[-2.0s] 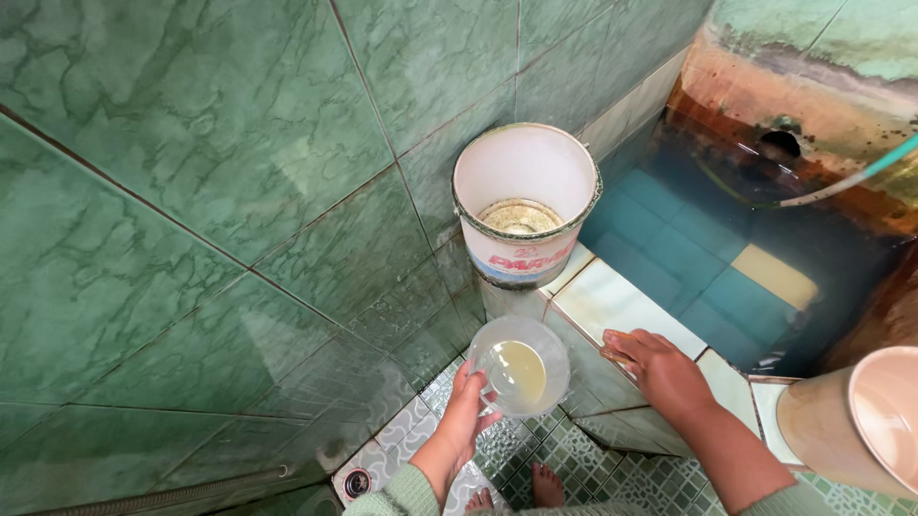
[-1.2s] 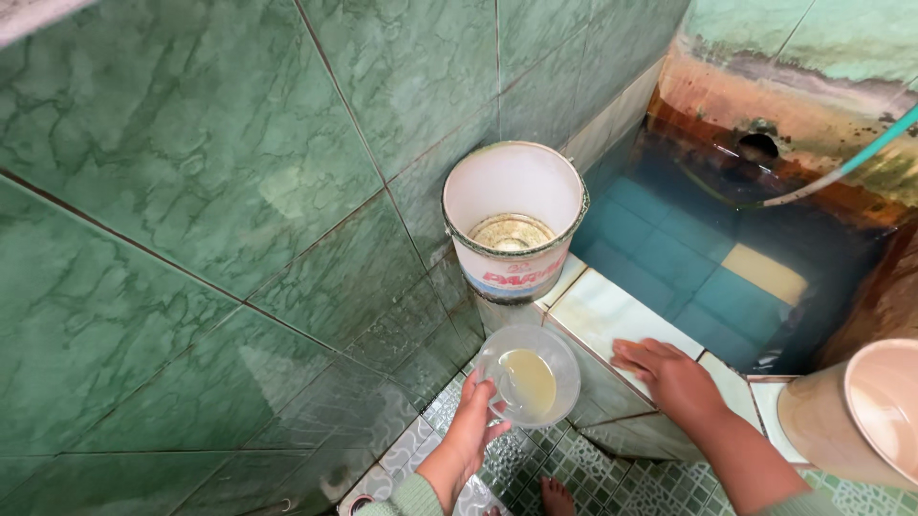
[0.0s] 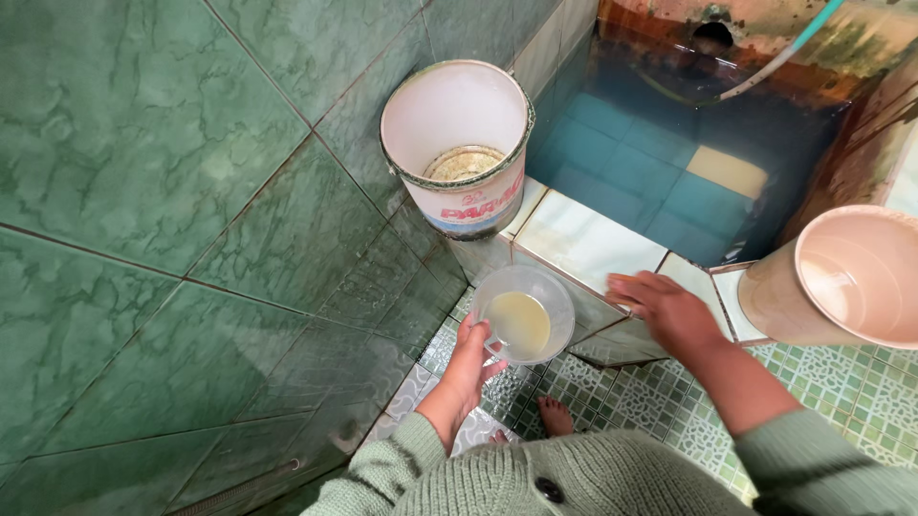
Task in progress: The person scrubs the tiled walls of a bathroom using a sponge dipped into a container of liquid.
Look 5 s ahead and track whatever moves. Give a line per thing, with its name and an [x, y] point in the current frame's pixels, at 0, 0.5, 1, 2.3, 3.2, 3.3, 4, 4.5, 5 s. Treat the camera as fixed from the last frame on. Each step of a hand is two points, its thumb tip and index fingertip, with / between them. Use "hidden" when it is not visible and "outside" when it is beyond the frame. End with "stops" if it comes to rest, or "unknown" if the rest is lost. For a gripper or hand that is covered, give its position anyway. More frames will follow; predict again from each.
clear round plastic container: [522, 315] [532, 332] [517, 335] [420, 338] [487, 320] [489, 320] [545, 327] [539, 320] [550, 327]
small brown scrub brush: [628, 300] [549, 307] [517, 333] [428, 332] [497, 314] [499, 314] [546, 324] [543, 318] [555, 327]
left hand: [485, 324]/[482, 312] [497, 337]/[491, 323] [477, 346]/[475, 328] [384, 367]/[385, 348] [459, 351]/[451, 334] [463, 353]/[453, 337] [509, 351]/[498, 333] [502, 342]/[494, 325] [511, 349]/[503, 333]
right hand: [630, 310]/[611, 287] [555, 319]/[546, 291] [691, 290]/[693, 267] [567, 328]/[549, 310] [854, 265]/[840, 256] [868, 240]/[847, 239] [666, 286]/[671, 257] [882, 222]/[860, 235] [813, 268]/[803, 277]

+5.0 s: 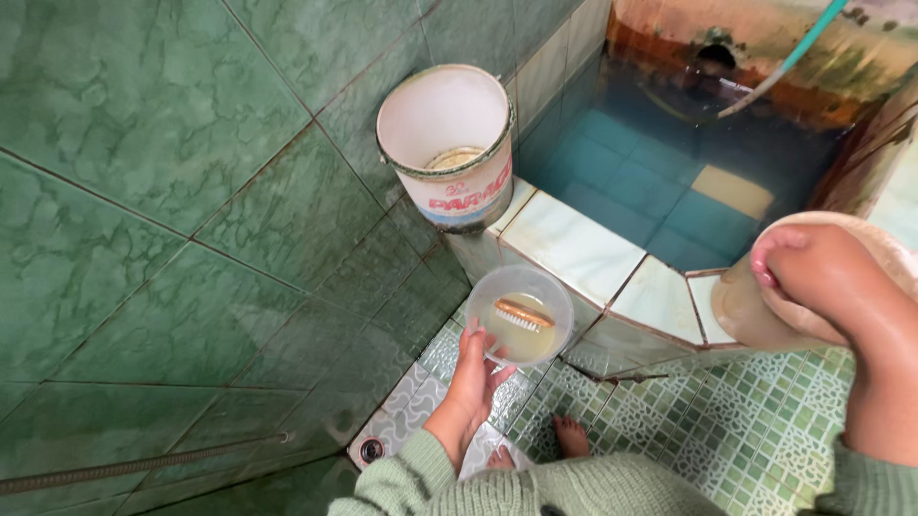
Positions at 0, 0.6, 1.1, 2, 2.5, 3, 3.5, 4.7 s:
clear round plastic container: [519, 315] [489, 327] [472, 318] [472, 331] [528, 374] [770, 459] outside outside
small brown scrub brush: [524, 315] [492, 324] [475, 316] [476, 329] [527, 366] [754, 447] outside outside
left hand: [479, 331]/[477, 319] [452, 344]/[450, 333] [437, 340]/[436, 329] [437, 352]/[437, 339] [489, 381]/[493, 364] [718, 448]/[709, 422] outside outside
right hand: [766, 270]/[756, 278] [582, 268]/[608, 231] [528, 222]/[537, 191] [493, 286]/[492, 262] [530, 383]/[517, 357] [750, 465]/[742, 442] outside outside

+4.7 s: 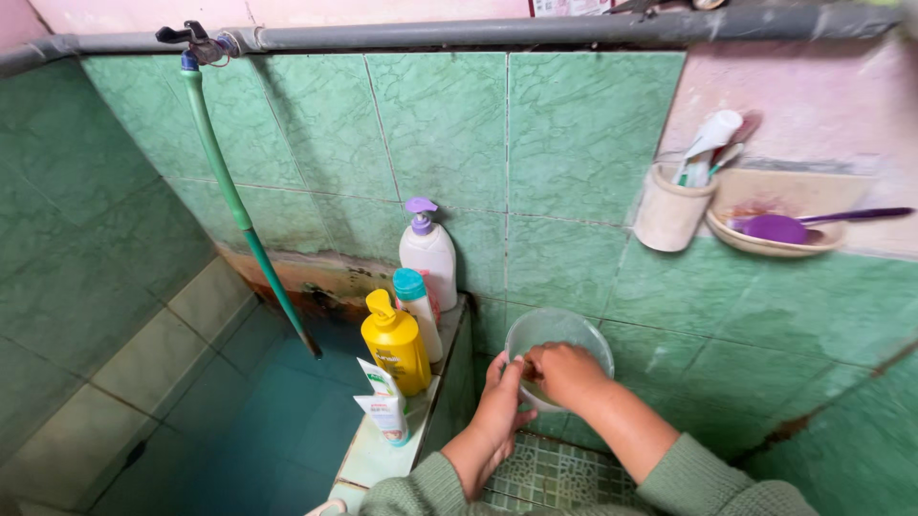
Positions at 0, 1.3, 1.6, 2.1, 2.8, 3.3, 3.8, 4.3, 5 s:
clear round plastic container: [556, 357] [509, 314] [506, 317] [502, 328] [495, 343] [486, 341] [482, 350] [491, 352] [491, 351]
small brown scrub brush: [536, 368] [600, 138] [584, 179] [579, 124] [558, 136] [536, 272] [514, 241] [549, 198] [582, 225]
left hand: [517, 361]/[513, 354] [472, 312]/[477, 318] [468, 318]/[472, 323] [464, 330]/[469, 335] [458, 345]/[462, 352] [450, 347]/[451, 355] [448, 354]/[448, 364] [458, 357]/[459, 364] [456, 355]/[456, 365]
right hand: [532, 381]/[535, 372] [593, 157]/[573, 142] [572, 204]/[558, 188] [573, 149]/[554, 133] [553, 171]/[532, 156] [543, 288]/[518, 274] [519, 259]/[498, 244] [542, 227]/[523, 212] [578, 245]/[563, 231]

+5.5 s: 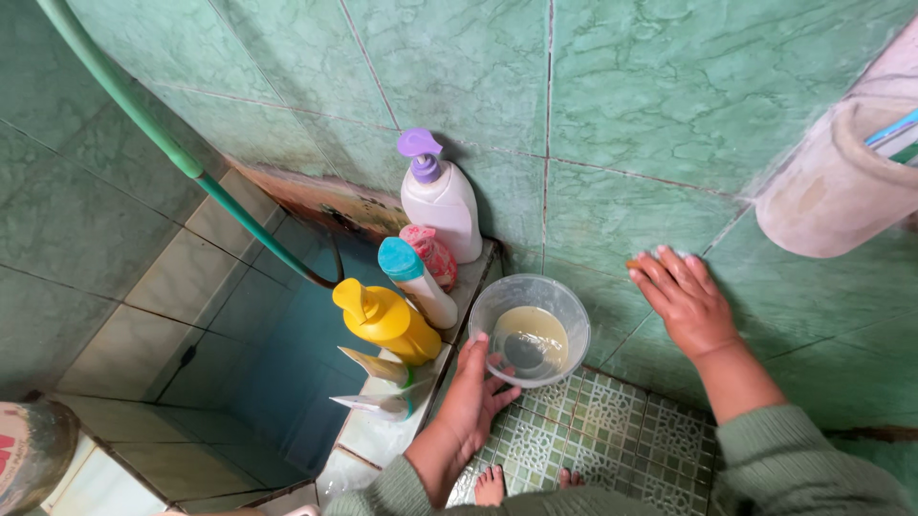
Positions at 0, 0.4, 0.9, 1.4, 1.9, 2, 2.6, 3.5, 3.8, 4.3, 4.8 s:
clear round plastic container: [528, 331] [529, 334] [510, 345] [507, 330] [505, 342] [505, 340] [508, 346] [515, 344] [536, 343] [547, 342] [579, 335]
small brown scrub brush: [661, 264] [671, 124] [634, 217] [552, 249] [533, 136] [511, 192] [544, 85] [620, 196] [834, 274] [657, 236] outside
left hand: [480, 339]/[481, 337] [481, 342]/[490, 338] [461, 355]/[472, 348] [464, 342]/[466, 335] [464, 354]/[469, 349] [464, 353]/[467, 348] [467, 357]/[469, 353] [470, 354]/[475, 347] [491, 346]/[490, 341] [500, 342]/[501, 335] [532, 336]/[529, 332]
right hand: [658, 289]/[635, 268] [651, 162]/[645, 137] [642, 241]/[605, 220] [559, 270]/[537, 250] [526, 165]/[509, 143] [517, 217]/[495, 200] [540, 131]/[523, 105] [619, 218]/[594, 196] [790, 276]/[809, 265] [647, 250]/[674, 222] outside

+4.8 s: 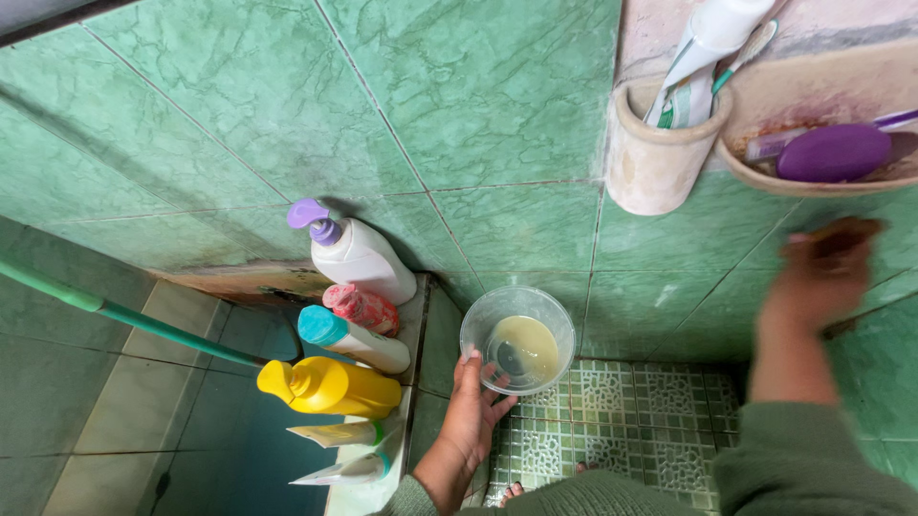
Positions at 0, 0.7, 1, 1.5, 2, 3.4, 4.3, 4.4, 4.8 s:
clear round plastic container: [518, 340] [537, 324] [554, 328] [566, 321] [550, 329] [535, 329] [557, 319] [567, 317] [616, 303]
small brown scrub brush: [836, 238] [642, 246] [607, 275] [622, 251] [641, 235] [582, 244] [810, 227] [904, 218] [798, 211]
left hand: [473, 355]/[475, 351] [497, 341]/[499, 334] [518, 344]/[510, 335] [525, 331]/[518, 324] [509, 340]/[504, 336] [492, 340]/[493, 336] [511, 317]/[510, 312] [519, 315]/[521, 310] [567, 302]/[560, 297]
right hand: [804, 238]/[839, 231] [656, 265]/[623, 238] [603, 299]/[600, 266] [626, 280]/[612, 247] [657, 246]/[629, 224] [581, 264]/[588, 231] [768, 224]/[826, 217] [853, 229]/outside [768, 214]/[816, 197]

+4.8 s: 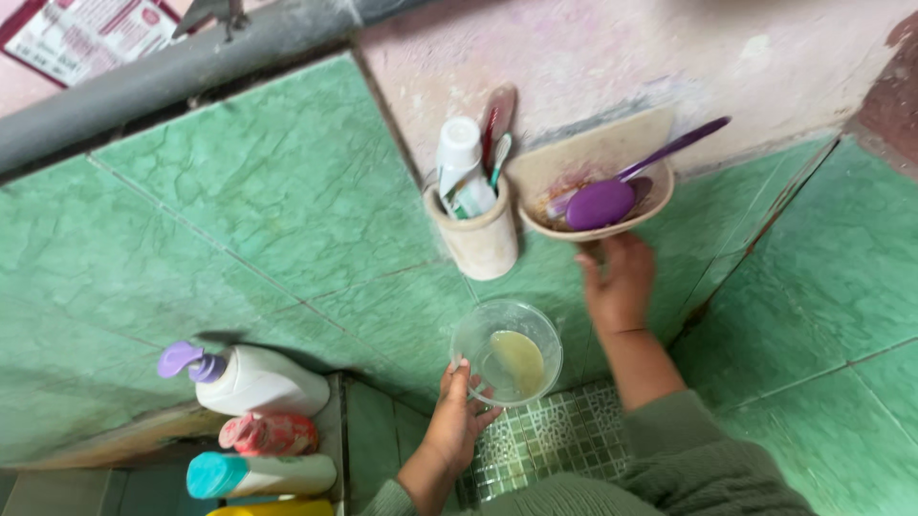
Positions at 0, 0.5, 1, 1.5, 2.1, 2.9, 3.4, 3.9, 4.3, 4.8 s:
clear round plastic container: [506, 353] [546, 331] [558, 325] [552, 338] [562, 328] [569, 335] [596, 330] [558, 335] [550, 341] [547, 339]
small brown scrub brush: [602, 245] [635, 240] [772, 216] [750, 245] [721, 244] [675, 249] [620, 294] [691, 258] [713, 265] [700, 263]
left hand: [462, 365]/[461, 360] [503, 336]/[497, 335] [515, 331]/[510, 328] [510, 344]/[504, 343] [520, 334]/[516, 336] [529, 340]/[518, 341] [559, 335]/[547, 332] [520, 348]/[512, 346] [510, 351]/[502, 353] [505, 349]/[501, 348]
right hand: [584, 252]/[610, 232] [606, 259]/[645, 225] [753, 206]/[809, 203] [734, 242]/[771, 235] [698, 242]/[747, 227] [660, 258]/[686, 235] [636, 310]/[622, 280] [672, 256]/[697, 249] [695, 253]/[735, 244] [680, 248]/[702, 238]

